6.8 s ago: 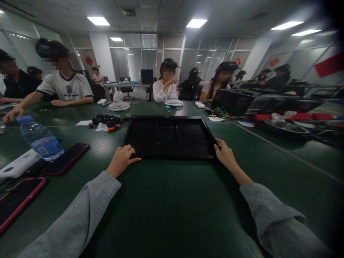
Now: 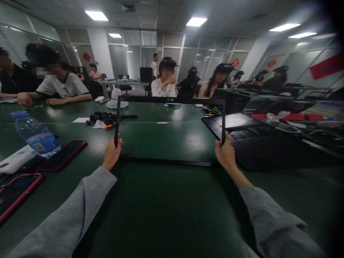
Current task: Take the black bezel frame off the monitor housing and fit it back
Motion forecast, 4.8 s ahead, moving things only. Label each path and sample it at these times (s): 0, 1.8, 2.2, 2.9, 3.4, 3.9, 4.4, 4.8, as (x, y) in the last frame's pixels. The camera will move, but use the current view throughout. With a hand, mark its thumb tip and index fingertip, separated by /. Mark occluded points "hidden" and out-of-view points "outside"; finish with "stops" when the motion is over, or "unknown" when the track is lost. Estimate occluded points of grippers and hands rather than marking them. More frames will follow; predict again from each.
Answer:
black rectangular bezel frame: (170, 130) (167, 142) (168, 141) (168, 138) (174, 114) (175, 111) (172, 123) (169, 128)
black monitor housing: (258, 140) (258, 140) (258, 140) (258, 140) (226, 137) (196, 134) (167, 133) (167, 133)
left hand: (121, 139)/(119, 135) (134, 148)/(135, 146) (140, 155)/(140, 150) (139, 152)/(137, 150) (135, 145)/(133, 144) (133, 143)/(131, 142) (136, 146)/(133, 144) (137, 147)/(135, 142)

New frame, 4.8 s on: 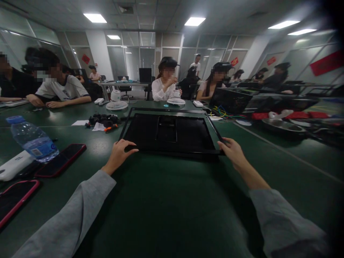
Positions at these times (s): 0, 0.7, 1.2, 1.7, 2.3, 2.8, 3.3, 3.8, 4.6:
black rectangular bezel frame: (169, 130) (169, 135) (169, 136) (168, 137) (164, 136) stops
left hand: (137, 150)/(134, 145) (136, 150)/(134, 147) (135, 148)/(133, 147) (126, 144)/(124, 142) (122, 144)/(119, 142) (134, 146)/(132, 137) (141, 152)/(142, 144) stops
right hand: (217, 142)/(220, 139) (212, 148)/(213, 145) (216, 146)/(218, 143) (215, 147)/(216, 144) (211, 146)/(212, 143) (195, 147)/(196, 136) (184, 151)/(184, 138) (184, 151)/(182, 142) (185, 151)/(182, 144)

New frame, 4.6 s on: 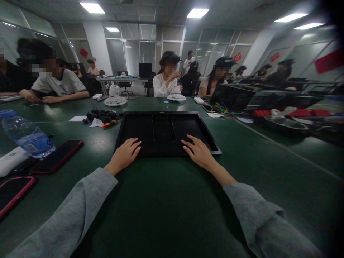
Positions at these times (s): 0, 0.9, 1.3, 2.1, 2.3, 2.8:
left hand: (140, 149)/(141, 142) (146, 149)/(146, 142) (149, 151)/(149, 142) (149, 151)/(149, 142) (149, 151)/(149, 142) (141, 145)/(144, 139)
right hand: (185, 148)/(182, 141) (185, 148)/(181, 141) (184, 148)/(181, 141) (185, 148)/(181, 141) (185, 147)/(182, 141) (194, 142)/(189, 134)

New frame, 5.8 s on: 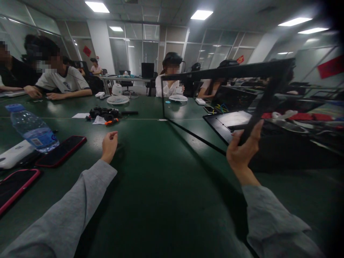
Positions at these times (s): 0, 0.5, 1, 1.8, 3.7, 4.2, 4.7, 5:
black rectangular bezel frame: (215, 104) (172, 119) (166, 134) (166, 138) (173, 97) (170, 109) (171, 127) (173, 124)
black monitor housing: (262, 140) (262, 140) (262, 140) (262, 140) hidden (171, 133) stops
left hand: (116, 134)/(117, 132) (122, 131)/(120, 129) (124, 138)/(124, 142) (124, 140)/(123, 139) (130, 138)/(127, 138) (130, 140)/(126, 138) (139, 148)/(135, 143) (139, 150)/(139, 145)
right hand: (235, 134)/(257, 121) (217, 139)/(227, 129) (212, 146)/(211, 144) (212, 147)/(212, 143) unknown

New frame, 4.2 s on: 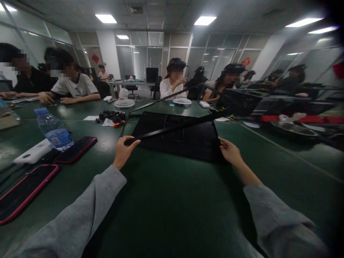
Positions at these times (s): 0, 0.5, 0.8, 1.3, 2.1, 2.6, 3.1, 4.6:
black rectangular bezel frame: (175, 113) (176, 129) (178, 126) (178, 131) (178, 134) (178, 134) (176, 134) (172, 134)
left hand: (138, 140)/(133, 139) (146, 148)/(142, 144) (146, 150)/(145, 145) (146, 151)/(147, 146) (134, 142)/(131, 137) (135, 143)/(133, 138) (134, 143)/(134, 139) (130, 141)/(127, 138)
right hand: (219, 146)/(218, 139) (222, 142)/(223, 136) (226, 142)/(228, 134) (223, 144)/(225, 138) (223, 150)/(223, 141) (223, 148)/(224, 141) (223, 145)/(224, 140) (220, 146)/(219, 141)

